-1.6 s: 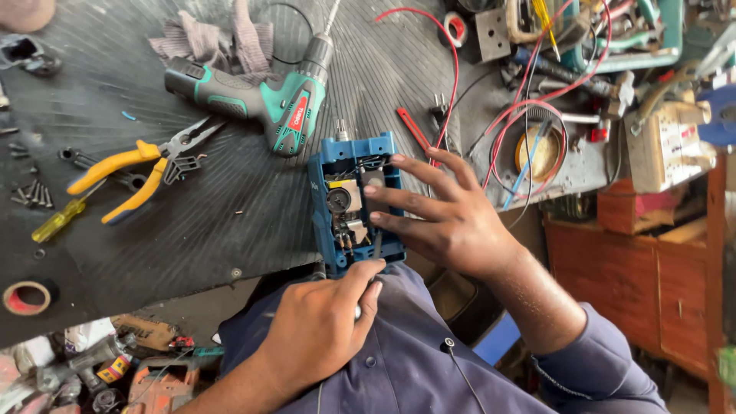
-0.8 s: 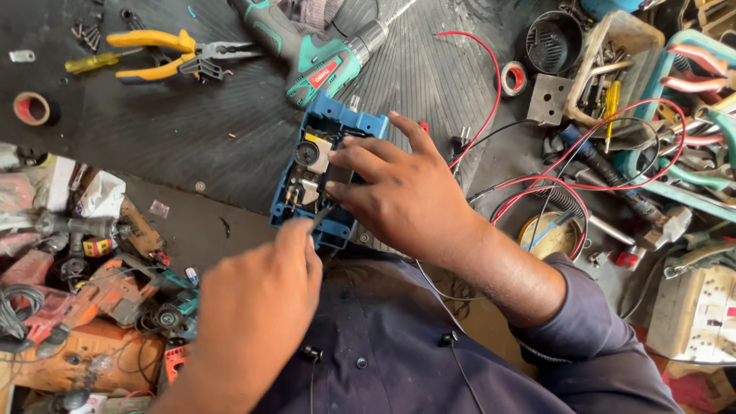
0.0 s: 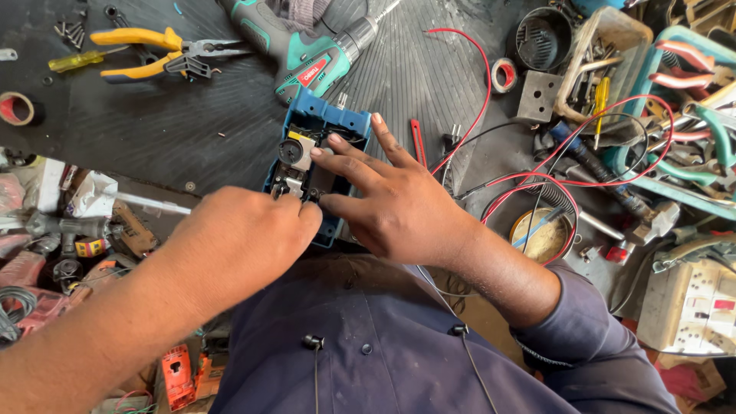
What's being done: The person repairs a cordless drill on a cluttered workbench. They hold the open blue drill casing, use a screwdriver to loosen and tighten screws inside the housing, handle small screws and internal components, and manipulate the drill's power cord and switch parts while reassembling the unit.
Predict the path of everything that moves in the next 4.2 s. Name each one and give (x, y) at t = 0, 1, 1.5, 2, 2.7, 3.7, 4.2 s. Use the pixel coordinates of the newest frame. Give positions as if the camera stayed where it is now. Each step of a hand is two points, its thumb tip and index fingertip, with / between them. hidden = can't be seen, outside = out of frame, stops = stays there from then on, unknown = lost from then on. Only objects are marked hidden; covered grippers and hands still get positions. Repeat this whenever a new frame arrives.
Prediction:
green-handled screwdriver: (184, 210) hidden hidden (167, 231) hidden hidden hidden
power cord with black rubber sleeve: (313, 198) (303, 207) (305, 213) (308, 211) (309, 243) (308, 241) (306, 257)
left hand: (282, 234)/(287, 227) (291, 226)/(290, 207) (292, 251)/(302, 219) (293, 247)/(285, 224) (282, 281)/(281, 277) (295, 265)/(284, 290) (285, 251)/(283, 230)
right hand: (358, 222)/(329, 204) (348, 226)/(316, 203) (360, 236)/(320, 207) (343, 207)/(331, 176) (284, 241)/(322, 184) (297, 236)/(318, 216) (300, 232)/(318, 215)

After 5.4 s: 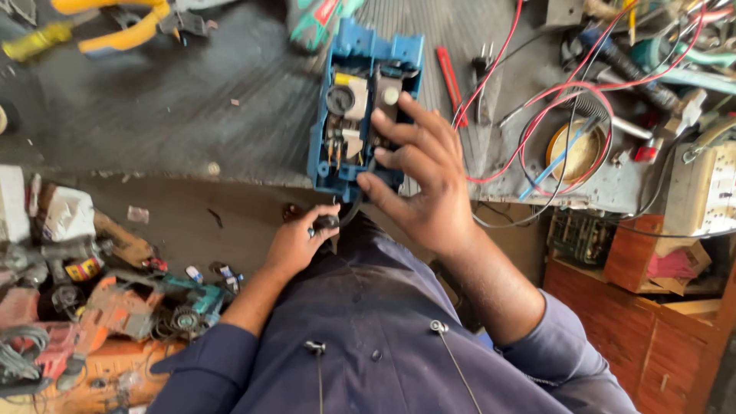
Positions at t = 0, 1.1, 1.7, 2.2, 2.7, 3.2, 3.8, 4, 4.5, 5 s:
green-handled screwdriver: hidden (332, 265) (328, 262) (342, 257) (336, 269) (324, 240) hidden hidden hidden hidden
power cord with black rubber sleeve: (343, 216) (365, 224) (357, 223) (369, 214) (364, 227) (358, 202) (361, 195) (358, 196) (376, 222) (382, 148)
left hand: (347, 223)/(345, 197) (375, 252)/(362, 243) (368, 243)/(356, 237) (381, 237)/(365, 227) (374, 248)/(372, 236) (369, 215)/(351, 245) (355, 211)/(373, 244) (354, 213)/(364, 236) (373, 182)/(363, 172) (379, 164)/(357, 168)
right hand: (364, 182)/(385, 164) (361, 177)/(377, 160) (361, 176)/(380, 162) (372, 164)/(379, 158) (370, 285)/(362, 267) (347, 327)/(339, 321) (403, 232)/(403, 209) (375, 200)/(375, 163) (384, 189)/(373, 158) (397, 159)/(389, 115)

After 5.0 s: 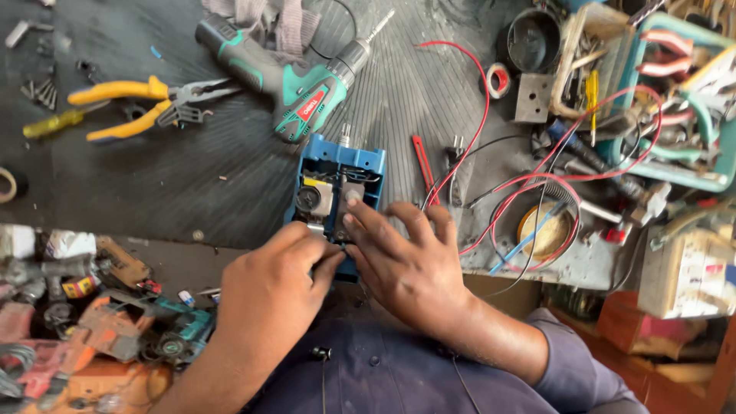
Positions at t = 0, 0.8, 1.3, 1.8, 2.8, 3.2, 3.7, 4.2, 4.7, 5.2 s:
green-handled screwdriver: hidden (189, 192) (203, 246) (216, 299) (236, 260) (234, 259) (234, 262) (224, 273) hidden hidden
power cord with black rubber sleeve: (343, 247) (323, 290) (323, 290) (343, 265) (353, 262) (355, 263) (353, 262) (357, 263) (329, 317) (329, 317)
left hand: (340, 260)/(321, 262) (321, 209)/(325, 182) (319, 253)/(290, 207) (349, 291)/(332, 267) (347, 297)/(348, 260) (348, 298)/(348, 260) (346, 296)/(344, 256) (348, 298)/(342, 258) (338, 231)/(290, 157) (334, 234)/(289, 163)
right hand: (358, 254)/(351, 219) (348, 252)/(348, 224) (358, 253)/(346, 226) (357, 248)/(343, 231) (364, 252)/(363, 235) (362, 252)/(360, 236) (355, 252)/(345, 224) (356, 258)/(347, 227) (345, 276)/(348, 238) (343, 263)/(362, 231)

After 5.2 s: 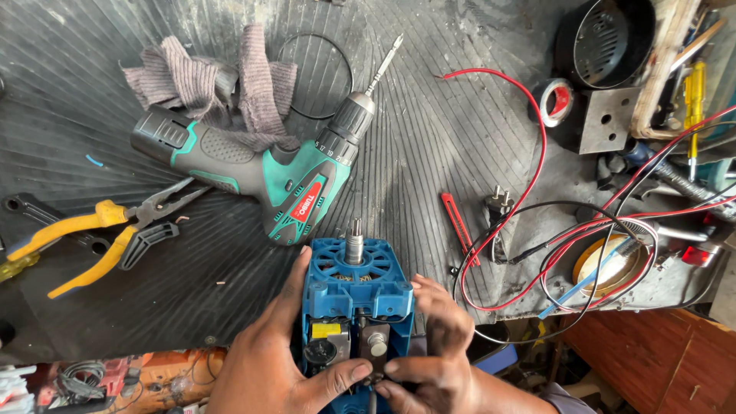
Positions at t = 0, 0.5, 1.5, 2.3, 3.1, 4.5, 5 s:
open blue power tool casing: (358, 316) (360, 333) (358, 335) (357, 340) (357, 316) (359, 327) (364, 319)
power cord with black rubber sleeve: (373, 401) (373, 401) (358, 355) hidden (342, 361) (357, 385) (358, 389)
left hand: (363, 370)/(294, 252) (368, 362)/(299, 247) outside outside/(371, 390) outside/(332, 411) outside outside/(294, 361)
right hand: (376, 381)/(396, 360) (378, 365)/(390, 246) (383, 329)/(391, 309) (380, 334)/(385, 331) (366, 321)/(405, 240) outside/(361, 394) (379, 400)/(364, 390)

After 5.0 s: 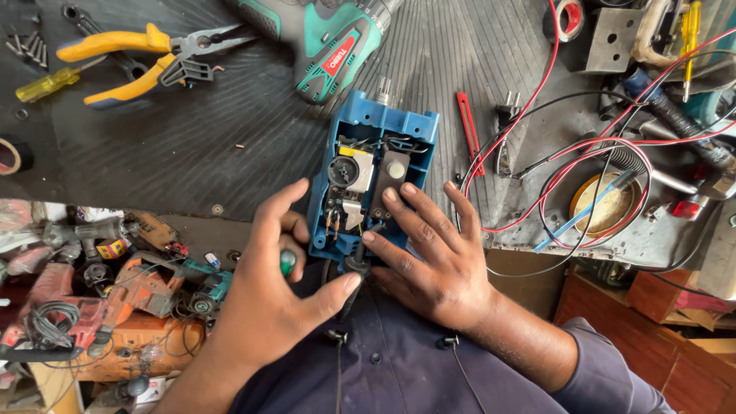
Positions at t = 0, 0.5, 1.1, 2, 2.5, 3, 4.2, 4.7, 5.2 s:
green-handled screwdriver: (286, 262) (295, 272) (158, 164) (187, 154) stops
power cord with black rubber sleeve: (353, 279) (346, 289) (357, 271) (371, 271) (365, 273) (347, 278) (346, 284) (354, 282) (356, 274)
small metal cord clamp: outside outside outside outside (216, 192) (360, 237) (360, 242) stops
left hand: (356, 280)/(306, 189) (357, 272)/(306, 212) (249, 164)/(240, 122) outside (190, 193)/(200, 178) (350, 237)/(356, 228) (352, 264)/(373, 246) (363, 283)/(362, 235) (361, 303)/(347, 283)
right hand: (376, 273)/(368, 234) (374, 272)/(366, 233) (380, 262)/(370, 223) (401, 258)/(377, 224) (394, 260)/(378, 226) (364, 270)/(368, 230) (377, 254)/(368, 227) (367, 252)/(371, 234) (369, 253)/(374, 245)

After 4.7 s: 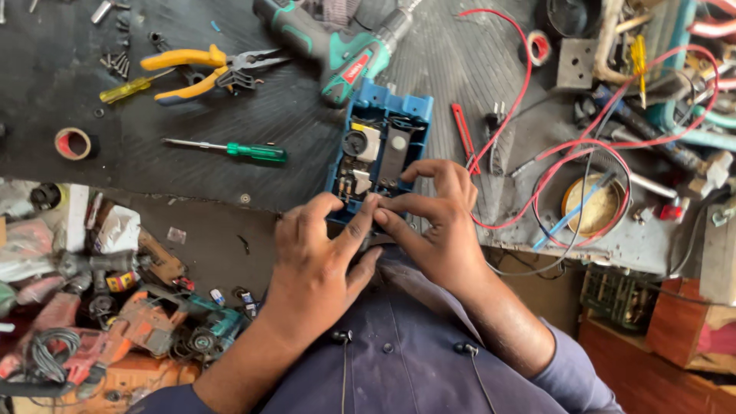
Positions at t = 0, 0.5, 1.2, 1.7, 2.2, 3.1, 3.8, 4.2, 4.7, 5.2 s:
open blue power tool casing: (378, 155) (381, 161) (386, 168) (386, 157) (383, 157) (381, 164) (383, 165) (385, 165) (379, 155) (369, 153)
power cord with black rubber sleeve: (366, 247) (366, 253) (367, 255) (369, 248) (367, 254) (372, 252) (375, 252) (378, 256) (356, 261) (347, 257)
small screw: hidden hidden hidden hidden hidden outside (16, 52) (257, 175) hidden hidden
left hand: (373, 254)/(374, 197) (372, 276)/(358, 263) (373, 274)/(351, 257) (370, 240)/(367, 216) (360, 249)/(368, 215) outside (22, 50)/(16, 52) (242, 176)/(242, 170) (357, 230)/(359, 220) (372, 224)/(362, 208)
right hand: (378, 221)/(381, 206) (380, 227)/(384, 217) (382, 267)/(378, 224) (371, 259)/(372, 215) (389, 216)/(450, 154) (387, 211)/(426, 148) (395, 211)/(427, 149) (402, 214)/(434, 154) (385, 212)/(419, 150) (367, 210)/(414, 149)

